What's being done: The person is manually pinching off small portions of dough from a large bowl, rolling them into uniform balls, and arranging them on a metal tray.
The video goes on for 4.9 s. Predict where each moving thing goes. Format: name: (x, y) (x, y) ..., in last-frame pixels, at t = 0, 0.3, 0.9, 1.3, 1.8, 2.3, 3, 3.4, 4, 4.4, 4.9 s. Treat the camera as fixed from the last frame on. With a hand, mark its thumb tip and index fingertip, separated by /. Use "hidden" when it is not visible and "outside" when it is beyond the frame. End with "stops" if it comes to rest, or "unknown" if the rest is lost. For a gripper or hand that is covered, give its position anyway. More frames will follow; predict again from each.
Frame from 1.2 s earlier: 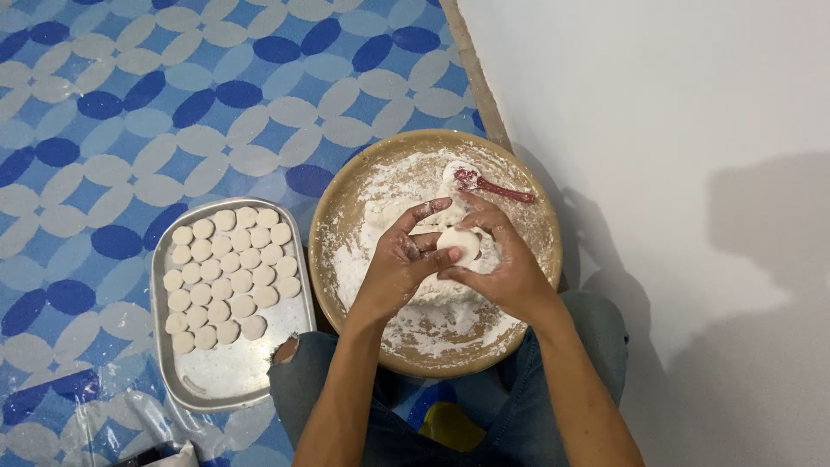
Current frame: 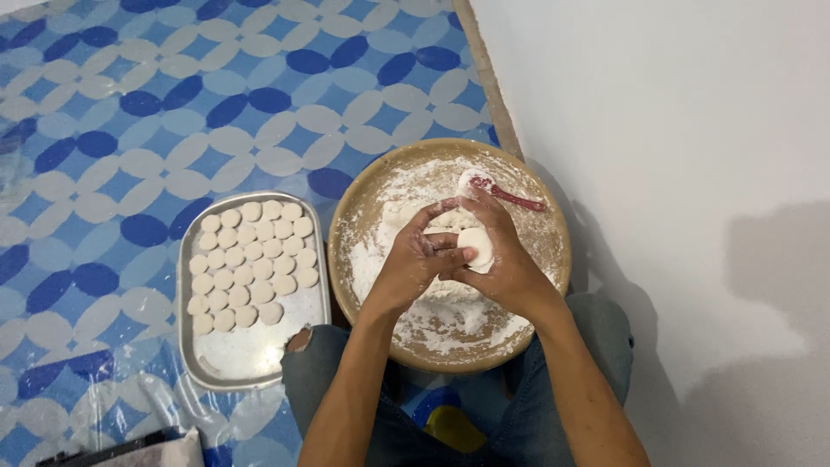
small white dough disc: (476, 249) (404, 272) (296, 306) (294, 308) (295, 308) hidden hidden hidden hidden hidden hidden
left hand: (468, 254)/(453, 207) (386, 234)/(368, 199) (292, 310)/(276, 301) (296, 319)/(272, 294) (288, 321)/(259, 296) (269, 315)/(247, 300) (260, 306)/(246, 286) (251, 306)/(225, 292) (249, 320)/(238, 312) (234, 333)/(216, 321) (239, 329)/(219, 316)
right hand: (443, 275)/(462, 199) (412, 279)/(427, 200) (298, 303)/(298, 291) (303, 308)/(301, 299) (304, 313)/(294, 300) (284, 308)/(279, 298) (275, 293)/(272, 293) (284, 293)/(276, 283) (282, 330)/(272, 316) (276, 321)/(270, 311) (293, 311)/(288, 311)

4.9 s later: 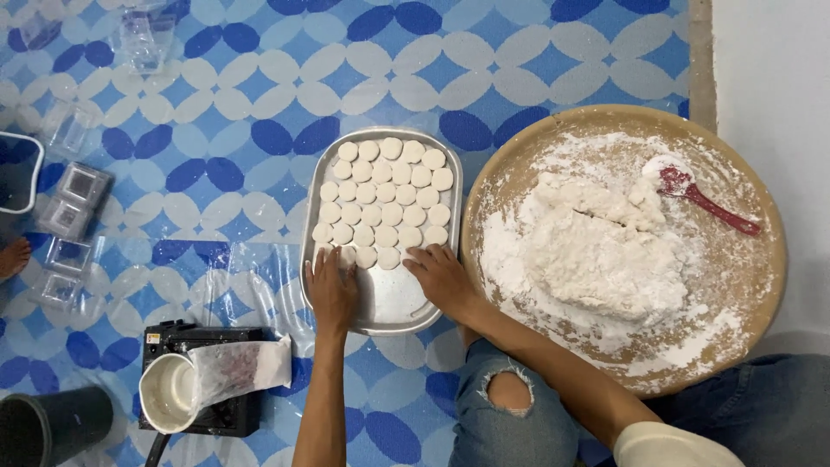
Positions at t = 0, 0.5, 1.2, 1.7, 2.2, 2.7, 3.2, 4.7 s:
lump of white dough: hidden hidden hidden hidden (634, 197) (649, 189) (635, 221) (648, 161)
left hand: (353, 266)/(338, 248) (329, 268)/(325, 249) (331, 266)/(324, 245) (518, 191)/(531, 171) (601, 202)/(615, 196) (628, 209)/(643, 174) (603, 210)/(608, 181) (650, 116)/(655, 141)
right hand: (413, 266)/(407, 264) (415, 272)/(412, 264) (658, 266)/(670, 255) (664, 273)/(670, 254) (629, 217)/(638, 205) (648, 217)/(643, 204) (674, 232)/(674, 220) (738, 142)/(684, 120)

